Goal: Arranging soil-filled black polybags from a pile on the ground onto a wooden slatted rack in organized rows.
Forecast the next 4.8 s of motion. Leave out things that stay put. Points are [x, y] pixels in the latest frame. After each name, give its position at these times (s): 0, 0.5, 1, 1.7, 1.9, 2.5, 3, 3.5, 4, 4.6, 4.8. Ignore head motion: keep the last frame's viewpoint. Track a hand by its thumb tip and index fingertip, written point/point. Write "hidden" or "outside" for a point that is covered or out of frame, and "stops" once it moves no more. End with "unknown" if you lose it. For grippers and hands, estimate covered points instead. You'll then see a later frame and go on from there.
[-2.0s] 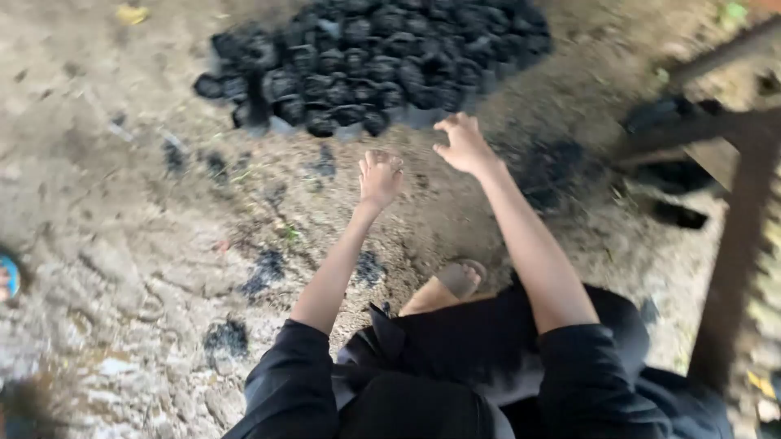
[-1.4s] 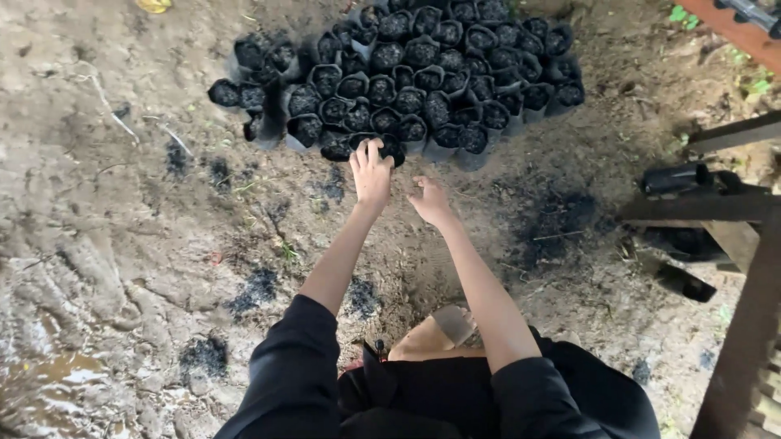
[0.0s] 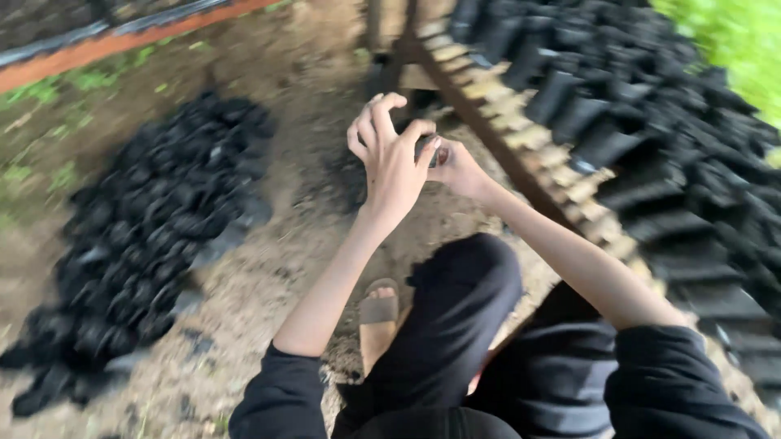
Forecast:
soil-filled black polybag: [423, 148] outside outside outside outside outside outside outside outside outside outside
left hand: [437, 144]/[428, 135] [770, 222]/[738, 180] outside outside outside outside outside outside stops
right hand: [414, 172]/[424, 158] [726, 211]/[743, 200] outside outside outside outside outside outside outside outside outside

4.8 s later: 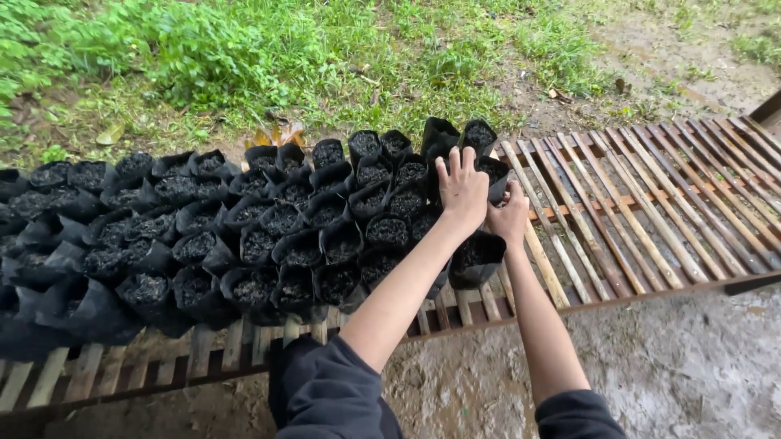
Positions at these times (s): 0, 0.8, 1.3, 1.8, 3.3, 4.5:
left hand: [476, 191]/[479, 188] [478, 180]/[485, 177] [487, 183]/[482, 171] [484, 180]/[476, 163] outside outside
right hand: [478, 196]/[498, 186] [478, 192]/[493, 185] [485, 184]/[496, 186] [482, 193]/[501, 179] outside outside

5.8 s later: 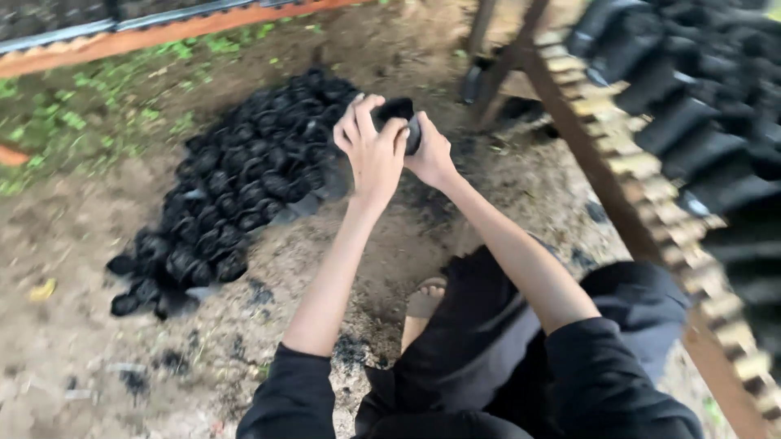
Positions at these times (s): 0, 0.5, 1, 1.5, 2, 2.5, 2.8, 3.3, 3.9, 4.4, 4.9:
soil-filled black polybag: [398, 124] [648, 124] outside outside outside outside outside outside outside outside outside
left hand: [408, 130]/[402, 128] [614, 146]/[581, 81] outside outside outside outside outside outside outside outside outside
right hand: [396, 156]/[412, 131] [569, 152]/[608, 123] outside outside outside outside outside outside outside outside outside

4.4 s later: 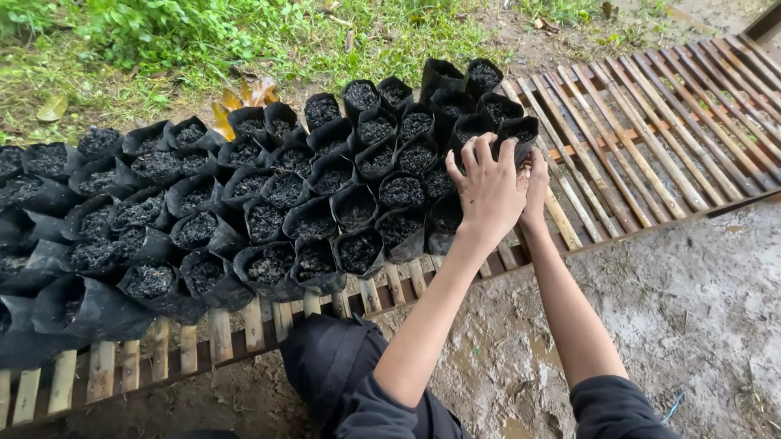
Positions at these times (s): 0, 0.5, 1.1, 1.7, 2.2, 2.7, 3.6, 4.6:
soil-filled black polybag: [519, 138] [512, 140] [512, 142] [509, 139] [512, 142] [512, 143] [433, 233] hidden
left hand: [523, 176]/[512, 145] [509, 176]/[499, 148] [506, 174]/[494, 149] [514, 182]/[501, 160] [503, 185]/[491, 161] [498, 190]/[486, 167] [263, 268]/[228, 248] outside
right hand: [510, 162]/[516, 146] [508, 172]/[514, 156] [505, 168]/[516, 156] [511, 170]/[512, 156] [499, 178]/[513, 158] [495, 173]/[525, 140] [341, 197]/[346, 180] outside

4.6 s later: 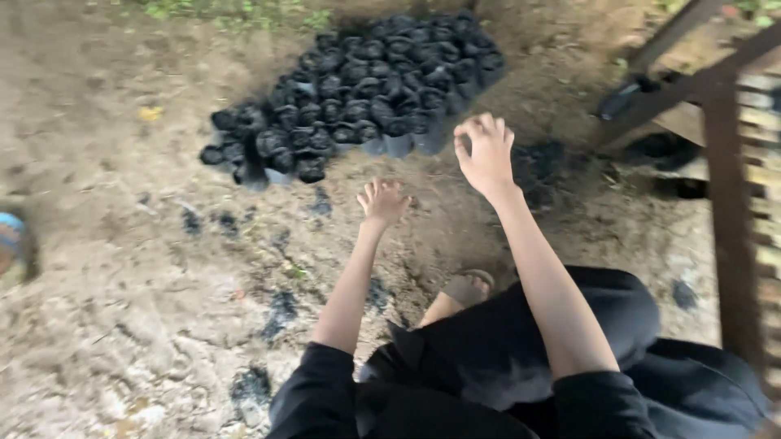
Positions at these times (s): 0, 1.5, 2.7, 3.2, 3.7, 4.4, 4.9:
soil-filled black polybag: [310, 168] [312, 162] [596, 133] outside outside outside outside
left hand: [410, 197]/[396, 189] [314, 182]/[313, 183] [602, 149]/[591, 150] outside outside outside outside
right hand: [459, 144]/[459, 138] [387, 189]/[390, 182] [554, 179]/[575, 148] [751, 294]/outside outside outside outside

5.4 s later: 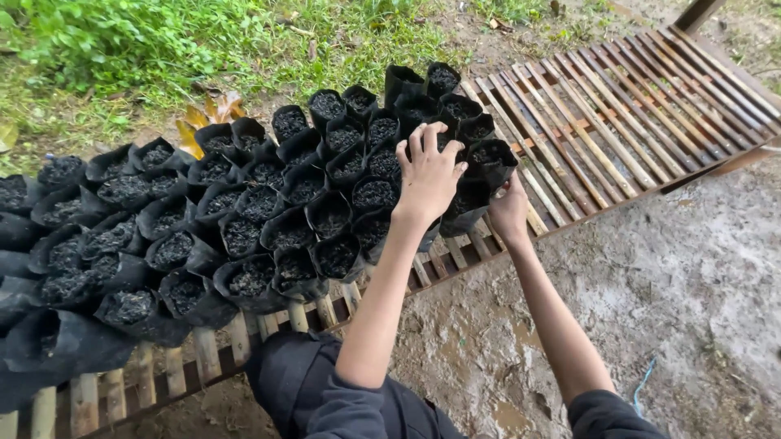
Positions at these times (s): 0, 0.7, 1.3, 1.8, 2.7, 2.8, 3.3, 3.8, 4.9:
left hand: [462, 167]/[460, 151] [467, 184]/[465, 166] [426, 194]/[427, 177] [331, 242]/[319, 218] outside outside outside outside outside
right hand: [476, 189]/[492, 176] [483, 195]/[494, 182] [492, 194]/[505, 165] [446, 148]/[440, 135] outside outside outside outside outside

